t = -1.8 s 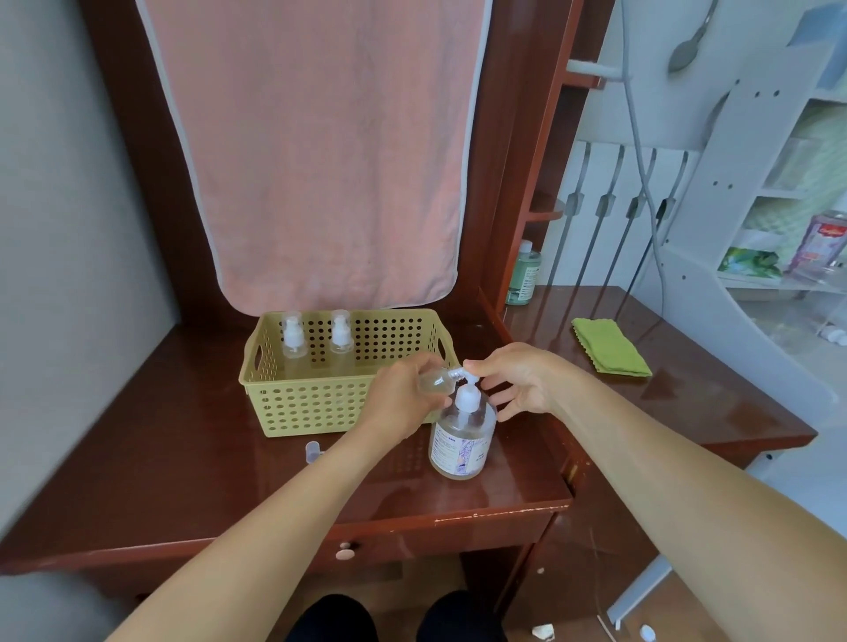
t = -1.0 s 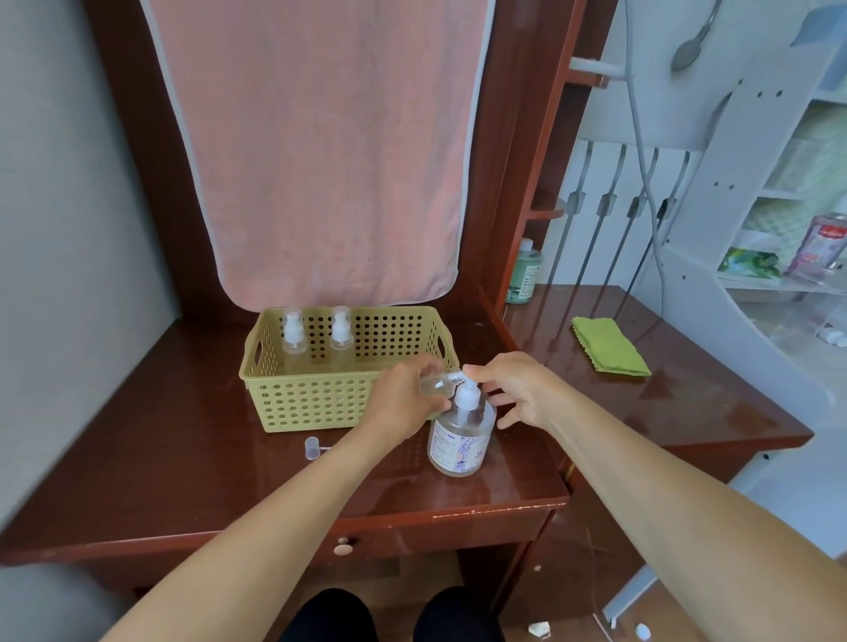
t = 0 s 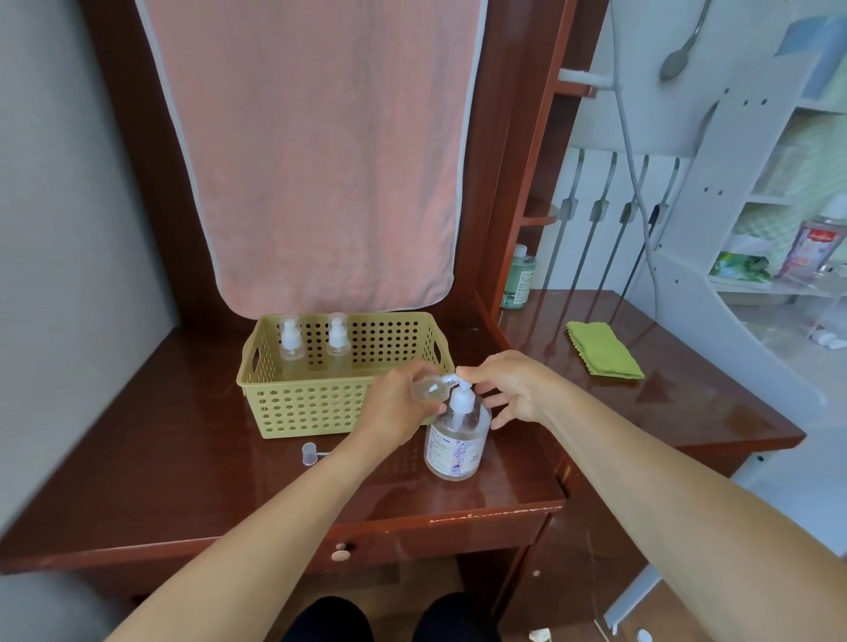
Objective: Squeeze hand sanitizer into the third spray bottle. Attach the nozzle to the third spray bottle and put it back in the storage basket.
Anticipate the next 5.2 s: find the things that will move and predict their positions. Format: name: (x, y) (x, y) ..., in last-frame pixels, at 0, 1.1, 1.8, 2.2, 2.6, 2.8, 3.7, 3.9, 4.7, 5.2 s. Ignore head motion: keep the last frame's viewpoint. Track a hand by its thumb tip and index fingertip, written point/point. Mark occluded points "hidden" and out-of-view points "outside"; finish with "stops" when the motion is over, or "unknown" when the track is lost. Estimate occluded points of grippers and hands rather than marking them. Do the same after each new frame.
small clear spray bottle: (426, 388) (426, 387) (426, 391) (426, 391) (426, 391) (424, 388) (293, 395) (291, 395) (315, 395) (333, 406)
blue spray nozzle with tube: hidden (331, 453) (331, 453) (331, 453) (331, 453) (331, 453) (343, 448) (343, 441) (383, 367) (334, 366)
left hand: (444, 404)/(438, 377) (443, 403)/(437, 377) (443, 408)/(438, 382) (444, 407)/(439, 379) (443, 406)/(437, 379) (443, 404)/(437, 378) (310, 402)/(301, 373) (306, 405)/(297, 376) (338, 407)/(325, 368) (356, 413)/(344, 372)
right hand: (449, 377)/(466, 378) (452, 372)/(465, 371) (453, 376)/(469, 378) (453, 375)/(467, 375) (452, 374)/(467, 373) (458, 369)/(470, 378) (390, 483)/(380, 460) (396, 486)/(387, 466) (388, 363)/(368, 358) (343, 367)/(331, 364)

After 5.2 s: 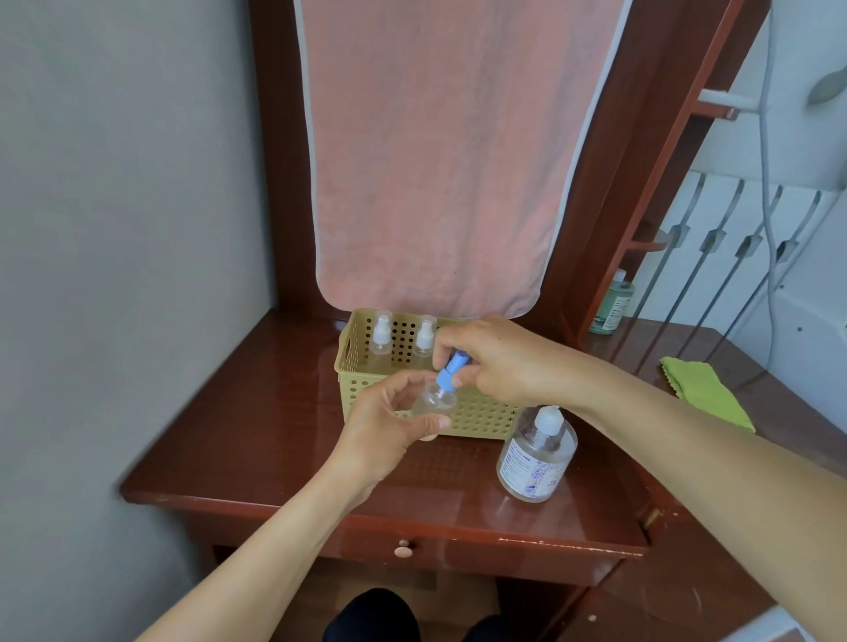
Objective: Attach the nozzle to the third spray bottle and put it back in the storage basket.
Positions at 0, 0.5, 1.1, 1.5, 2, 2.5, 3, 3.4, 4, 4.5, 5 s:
small clear spray bottle: (431, 408) (440, 410) (445, 405) (446, 400) (450, 398) (447, 398) (372, 403) (362, 410) (421, 389) (434, 393) (455, 365)
blue spray nozzle with tube: (451, 371) (455, 370) (463, 360) (466, 362) (469, 359) (469, 363) (380, 366) (367, 373) (434, 349) (444, 347) (472, 324)
small clear plastic cap: (388, 447) (388, 447) (388, 447) (388, 447) (388, 447) (388, 447) (388, 447) (405, 410) (441, 326) (449, 334) (479, 315)
left hand: (453, 419)/(446, 377) (462, 418)/(453, 379) (469, 415)/(459, 374) (475, 407)/(461, 363) (480, 401)/(462, 354) (477, 406)/(464, 363) (395, 410)/(383, 370) (379, 419)/(371, 379) (443, 395)/(432, 350) (453, 393)/(451, 356) (469, 382)/(458, 341)
right hand: (449, 371)/(437, 367) (436, 378)/(445, 374) (437, 382)/(455, 371) (448, 376)/(442, 362) (454, 376)/(443, 356) (441, 382)/(443, 366) (423, 383)/(423, 383) (388, 451)/(376, 444) (440, 318)/(444, 317) (432, 347)/(439, 329) (459, 341)/(460, 313)

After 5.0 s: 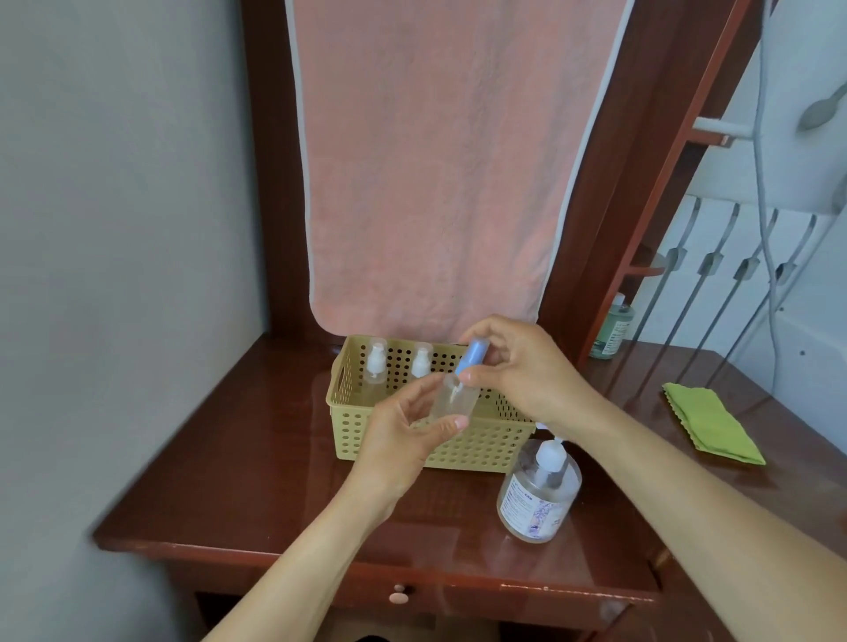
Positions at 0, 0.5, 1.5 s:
small clear spray bottle: (453, 401) (462, 381) (455, 401)
left hand: (467, 420)/(456, 375) (428, 455)/(431, 439) (432, 456)/(435, 439)
right hand: (457, 376)/(457, 346) (464, 372)/(467, 356) (453, 394)/(453, 376)

